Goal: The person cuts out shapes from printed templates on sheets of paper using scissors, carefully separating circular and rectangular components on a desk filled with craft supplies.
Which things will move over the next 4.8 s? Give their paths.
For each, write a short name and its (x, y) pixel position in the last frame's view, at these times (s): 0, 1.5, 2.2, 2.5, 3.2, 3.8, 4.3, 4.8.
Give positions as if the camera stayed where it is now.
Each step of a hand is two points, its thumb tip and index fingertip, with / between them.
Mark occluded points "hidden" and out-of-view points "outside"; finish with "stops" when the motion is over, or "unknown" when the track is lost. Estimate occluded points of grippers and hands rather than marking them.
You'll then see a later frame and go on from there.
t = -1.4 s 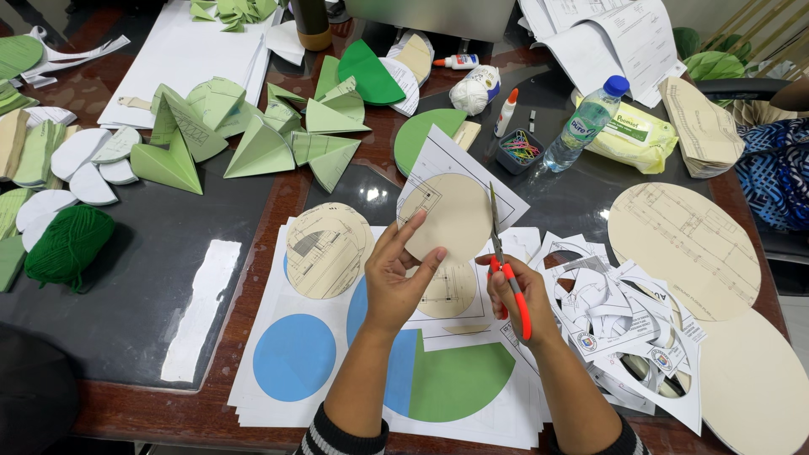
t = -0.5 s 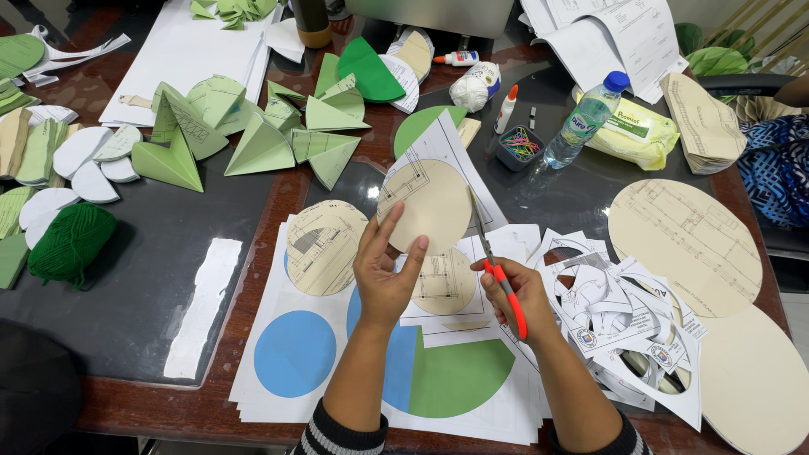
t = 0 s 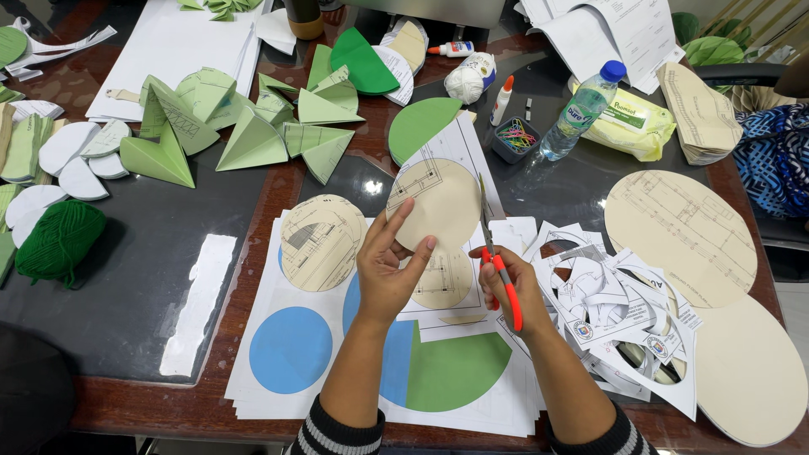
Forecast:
white paper offcut with round hole: (463, 147) (471, 148) (490, 162) (491, 164) (506, 186) (503, 190) (509, 203) (493, 209)
left hand: (433, 241)/(414, 197) (431, 236)/(412, 199) (429, 240)/(417, 205) (427, 236)/(414, 202) (431, 240)/(421, 202) (429, 237)/(417, 202) (430, 239)/(422, 202) (418, 229)/(408, 197)

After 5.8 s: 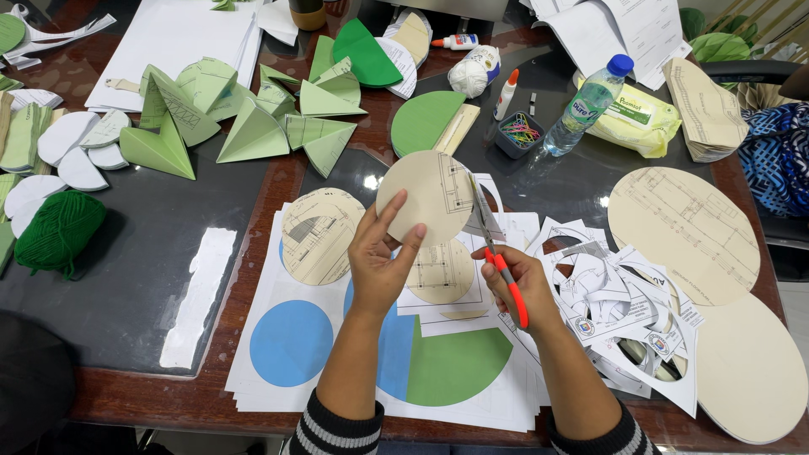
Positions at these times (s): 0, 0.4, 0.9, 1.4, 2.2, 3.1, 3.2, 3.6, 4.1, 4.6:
orange-handled scissors: (494, 253) (500, 250) (497, 253) (500, 252) (499, 251) (559, 285) (558, 291) (558, 306) (578, 303) (620, 284)
beige paper circle with small print: (425, 198) (442, 210) (430, 202) (438, 213) (363, 212) (325, 237) stops
white paper offcut with round hole: (489, 217) (503, 223) (482, 232) (472, 223) (457, 210) (490, 213) (489, 210) (473, 202) (526, 233) (576, 310)
left hand: (423, 228)/(409, 192) (444, 244)/(431, 200) (428, 233)/(412, 195) (430, 240)/(425, 203) (355, 219)/(355, 199) (456, 232)/(438, 211) (451, 229)/(434, 212) (435, 221)/(421, 211) (497, 216)/(496, 204) (537, 340)/(546, 327)
right hand: (481, 262)/(474, 259) (491, 257)/(477, 254) (486, 259)/(476, 259) (489, 258)/(478, 256) (482, 263)/(480, 258) (537, 290)/(532, 287) (537, 296)/(531, 293) (538, 314)/(532, 309) (554, 312)/(548, 299) (591, 281)/(586, 272)

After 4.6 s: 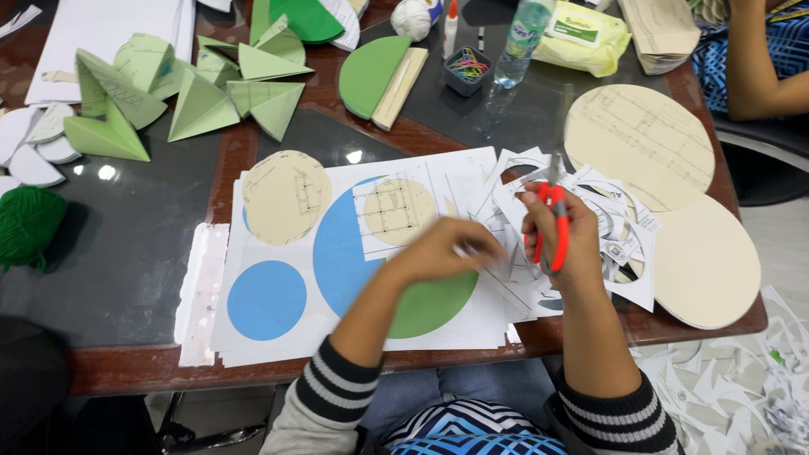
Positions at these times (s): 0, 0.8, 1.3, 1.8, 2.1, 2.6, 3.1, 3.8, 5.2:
orange-handled scissors: (552, 195) (446, 153) (471, 147) (483, 143) (420, 174) (415, 178) (418, 181) (426, 174) (430, 171)
white paper offcut with round hole: (518, 227) (552, 237) stops
white template sheet with beige floor-plan circle: (398, 210) (399, 213) (394, 178) (371, 138) (311, 118) (337, 120) (339, 118) (358, 123) (364, 125)
left hand: (488, 262)/(496, 249) (386, 218)/(367, 183) (347, 162)/(333, 131) (366, 170)/(356, 143) (333, 159)/(288, 128) (349, 163)/(312, 127) (353, 164)/(321, 130) (365, 171)/(338, 135) (367, 170)/(334, 129)
right hand: (524, 195)/(523, 190) (430, 173)/(447, 151) (444, 159)/(461, 136) (460, 147)/(465, 136) (414, 179)/(402, 180) (404, 191)/(399, 186) (405, 194)/(405, 189) (414, 181)/(408, 184) (420, 179)/(414, 181)

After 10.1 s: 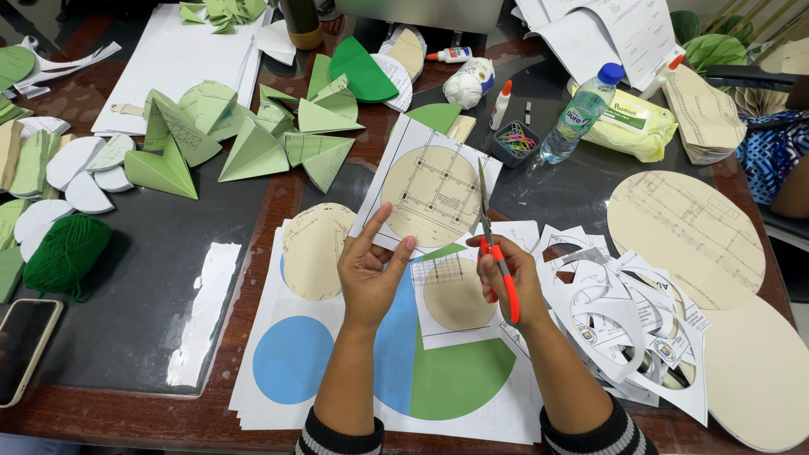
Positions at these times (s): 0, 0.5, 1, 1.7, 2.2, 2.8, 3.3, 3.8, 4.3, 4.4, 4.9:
left hand: (414, 244)/(390, 207) (407, 239)/(390, 209) (416, 246)/(393, 207) (401, 234)/(384, 203) (410, 237)/(388, 199) (399, 231)/(381, 200) (411, 238)/(386, 199) (402, 233)/(387, 204) (405, 234)/(377, 196) (406, 236)/(378, 196) (404, 235)/(388, 204)

